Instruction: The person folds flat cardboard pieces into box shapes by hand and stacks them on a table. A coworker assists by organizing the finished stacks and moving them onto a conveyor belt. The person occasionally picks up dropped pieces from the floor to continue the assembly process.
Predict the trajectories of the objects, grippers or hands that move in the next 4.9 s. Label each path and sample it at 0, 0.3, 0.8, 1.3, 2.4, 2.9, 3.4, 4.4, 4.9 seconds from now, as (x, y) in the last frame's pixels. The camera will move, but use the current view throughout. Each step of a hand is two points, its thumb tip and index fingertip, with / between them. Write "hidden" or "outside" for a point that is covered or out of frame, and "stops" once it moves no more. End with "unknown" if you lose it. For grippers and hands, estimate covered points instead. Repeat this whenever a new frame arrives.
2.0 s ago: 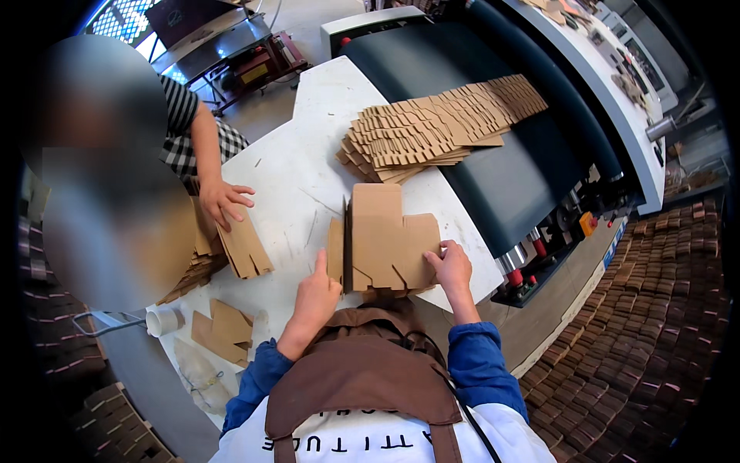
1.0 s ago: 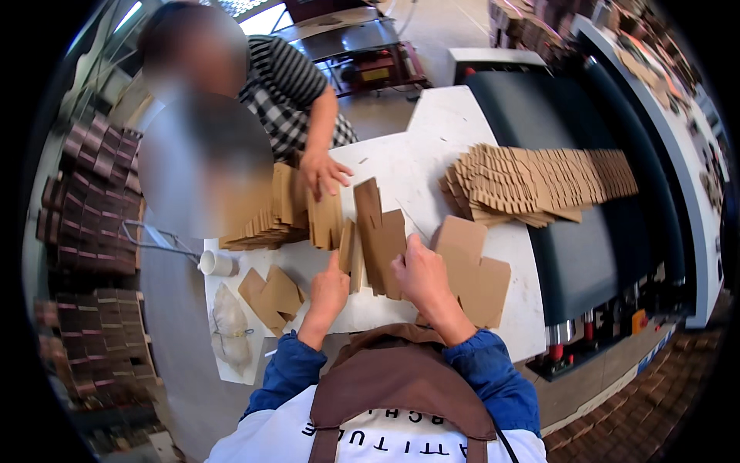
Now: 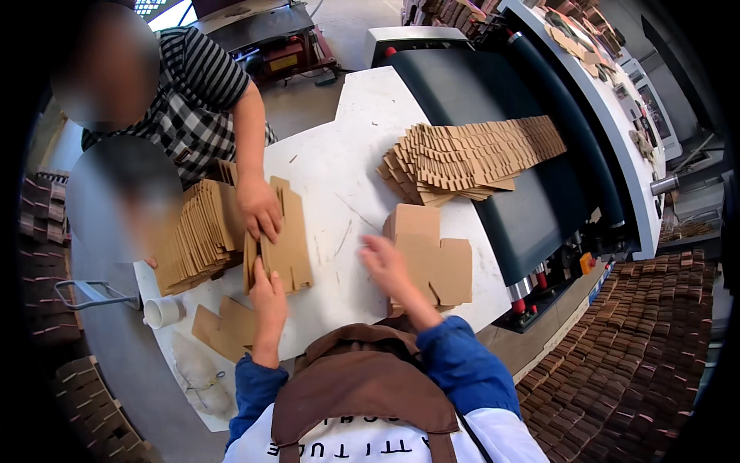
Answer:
thin bunch of flat cardboard boxes: (286, 237) (272, 219) hidden hidden hidden hidden hidden hidden hidden
stack of flat cardboard boxes: (430, 259) (430, 259) (423, 259) (381, 271) (192, 249) (198, 237) (197, 241) (205, 239) (205, 239)
left hand: (274, 273)/(261, 256) (268, 284)/(252, 265) (430, 281)/(417, 261) (372, 279)/(354, 263) (159, 279)/(163, 273) (210, 264)/(204, 247) (216, 265)/(213, 246) (375, 187)/(361, 181) (368, 170)/(369, 182)
right hand: (363, 251)/(365, 238) (478, 261)/(475, 267) (453, 266)/(443, 276) (414, 270)/(415, 270) (193, 258)/(195, 245) (226, 265)/(222, 250) (238, 263)/(239, 258) (493, 194)/(480, 197) (492, 171)/(478, 175)

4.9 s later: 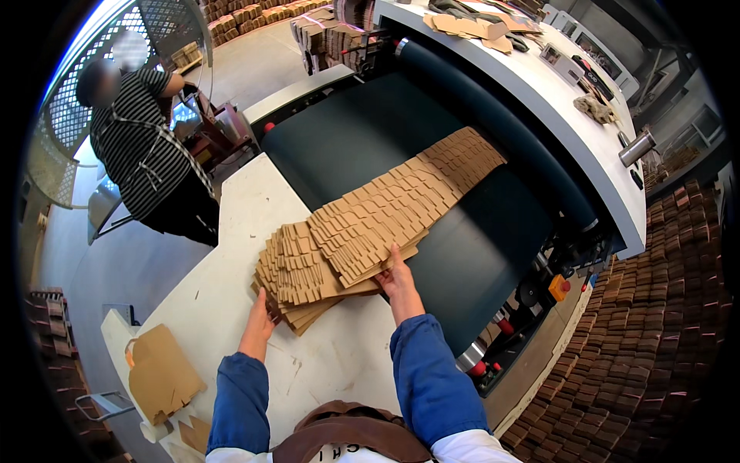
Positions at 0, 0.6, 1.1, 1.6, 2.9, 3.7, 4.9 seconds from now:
fanned batch of flat cardboard boxes: (330, 257) (321, 276) (317, 269) (324, 298) (300, 369) (286, 365) (294, 366)
overlapping batch of flat cardboard boxes: hidden (454, 171) (440, 192) stops
left hand: (261, 288)/(273, 293) (256, 292)/(269, 294) (262, 291)/(271, 287) (307, 350)/(297, 316) (280, 405)/(272, 381) (299, 397)/(293, 381) (299, 396)/(303, 392)
right hand: (393, 243)/(385, 247) (473, 184)/(467, 188) (347, 241)/(357, 225) (365, 287)/(369, 247) (316, 384)/(321, 359) (237, 320)/(237, 312) (238, 271)/(224, 270)

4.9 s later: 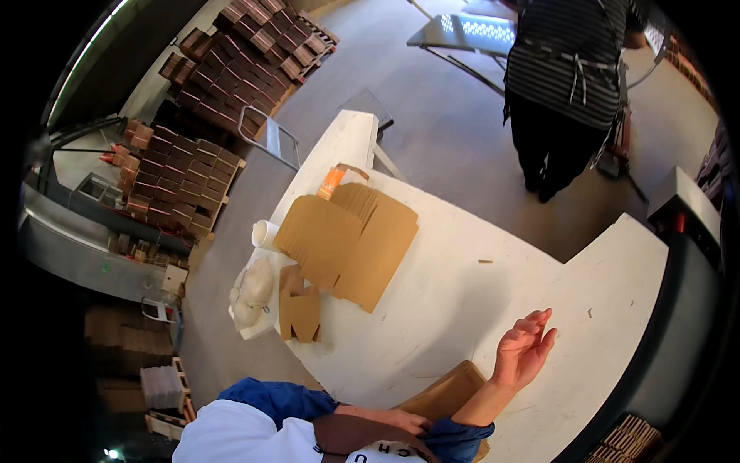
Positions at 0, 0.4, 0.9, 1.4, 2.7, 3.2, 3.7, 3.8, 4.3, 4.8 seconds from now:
stack of flat cardboard boxes: (347, 242) (347, 242) (365, 236) (371, 238) (338, 206) (352, 207) stops
fanned batch of flat cardboard boxes: (445, 399) (445, 399) (459, 416) (415, 307) (377, 236) (391, 244) stops
overlapping batch of flat cardboard boxes: (624, 442) (624, 442) (624, 442) (624, 442) (624, 442) (624, 442) (624, 442) (624, 442) (586, 399) (588, 404)
left hand: (411, 442)/(416, 438) (398, 399)/(408, 388) (312, 210)/(301, 197) (325, 226)/(346, 222) (323, 231)/(318, 193) (316, 276)/(318, 243) (514, 403)/(516, 383) (541, 401)/(536, 385) (569, 416)/(566, 407) (580, 426)/(578, 422)
right hand: (555, 331)/(552, 311) (565, 349)/(556, 321) (489, 455)/(485, 446) (449, 346)/(452, 345) (385, 250)/(415, 249) (389, 306)/(411, 300) outside/(533, 455) outside (630, 456)/(639, 454) (624, 451)/(635, 447)

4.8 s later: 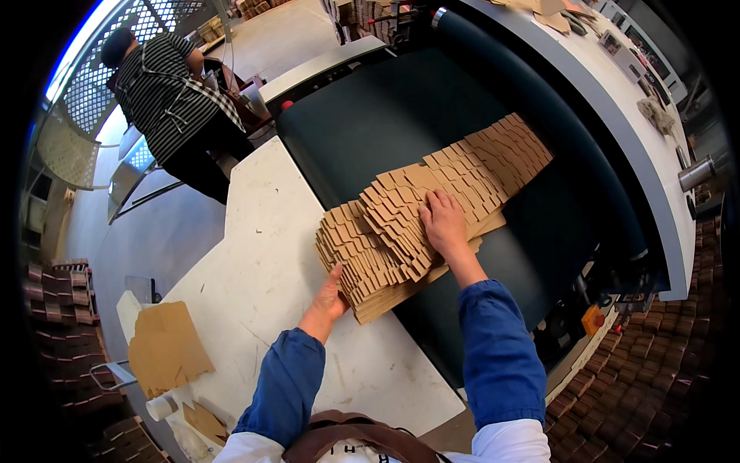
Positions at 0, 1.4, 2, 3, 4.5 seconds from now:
overlapping batch of flat cardboard boxes: (399, 237) (285, 409) (279, 388) (274, 370) (272, 358)
left hand: (341, 264)/(356, 261) (283, 453)/(263, 410) (265, 431)/(258, 394) (284, 406)/(283, 390) (299, 415)/(301, 404)
right hand: (423, 208)/(431, 193) (323, 413)/(325, 393) (309, 392)/(315, 375) (255, 311)/(256, 302) (236, 257)/(221, 252)

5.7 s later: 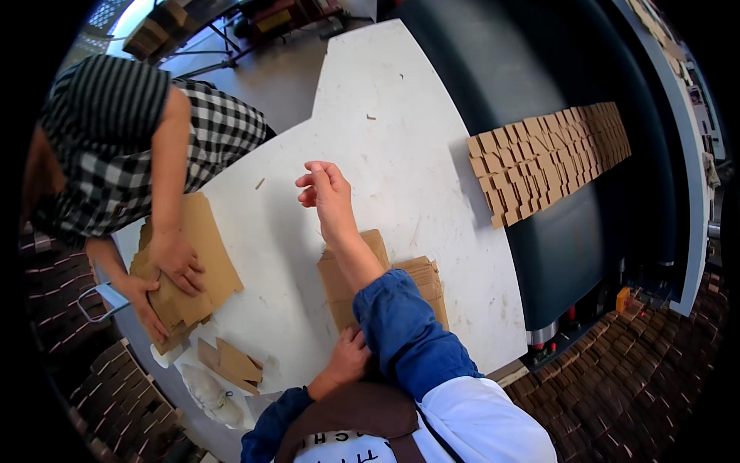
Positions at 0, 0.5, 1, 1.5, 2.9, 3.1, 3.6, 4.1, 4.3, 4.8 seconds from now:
overlapping batch of flat cardboard boxes: (372, 281) (372, 281) (396, 294) (402, 296) (417, 243) (402, 253) (398, 255) (382, 261) (402, 262) (335, 328)
loose flat cardboard box blank: (231, 363) (231, 363) (231, 363) (231, 363) (231, 363) (231, 363) (253, 351) (270, 409) (344, 339) hidden
left hand: (374, 356)/(374, 344) (375, 355)/(378, 342) (395, 342)/(401, 324) (400, 345)/(405, 327) (334, 344)/(313, 327) (251, 359)/(227, 364) (249, 370)/(248, 372) (254, 418)/(240, 410) (299, 347)/(288, 331) (276, 354)/(288, 327)
right hand: (317, 164)/(305, 167) (321, 154)/(304, 161) (444, 251)/(440, 253) (480, 272)/(481, 271) (456, 240)/(468, 234) (450, 243)/(463, 239) (447, 245)/(461, 240) (440, 250)/(449, 245) (436, 253)/(445, 249) (382, 330)/(369, 306)

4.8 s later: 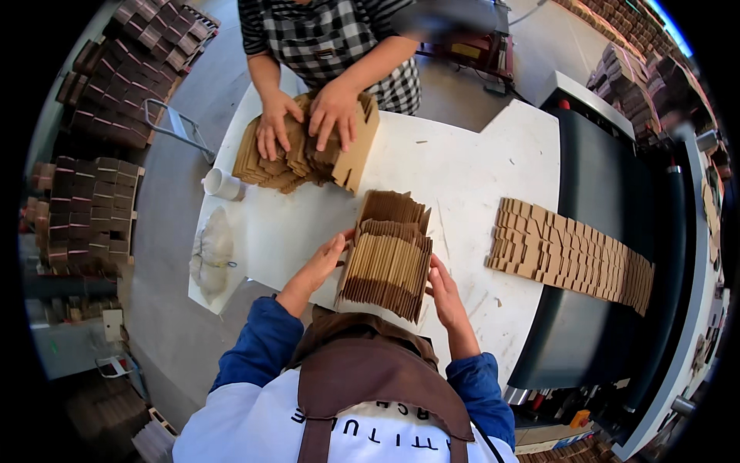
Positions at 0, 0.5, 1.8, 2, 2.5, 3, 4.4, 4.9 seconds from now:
overlapping batch of flat cardboard boxes: (387, 257) (328, 266) (294, 218) stops
overlapping batch of flat cardboard boxes: (569, 252) (569, 252) (570, 251) (578, 252) (587, 250) (579, 258) (437, 300) (445, 293)
left hand: (343, 234)/(355, 232) (299, 261)/(314, 243) (489, 224)/(475, 218) (500, 220)/(494, 216) (562, 240)/(559, 230) (559, 257)/(557, 251) (442, 277)/(461, 258) (477, 247)/(484, 245)
right hand: (433, 268)/(428, 254) (336, 270)/(351, 253) (489, 303)/(485, 302) (550, 301)/(545, 300) (625, 279)/(632, 278) (607, 274)/(616, 275) (464, 338)/(474, 319) (458, 329)/(475, 314)

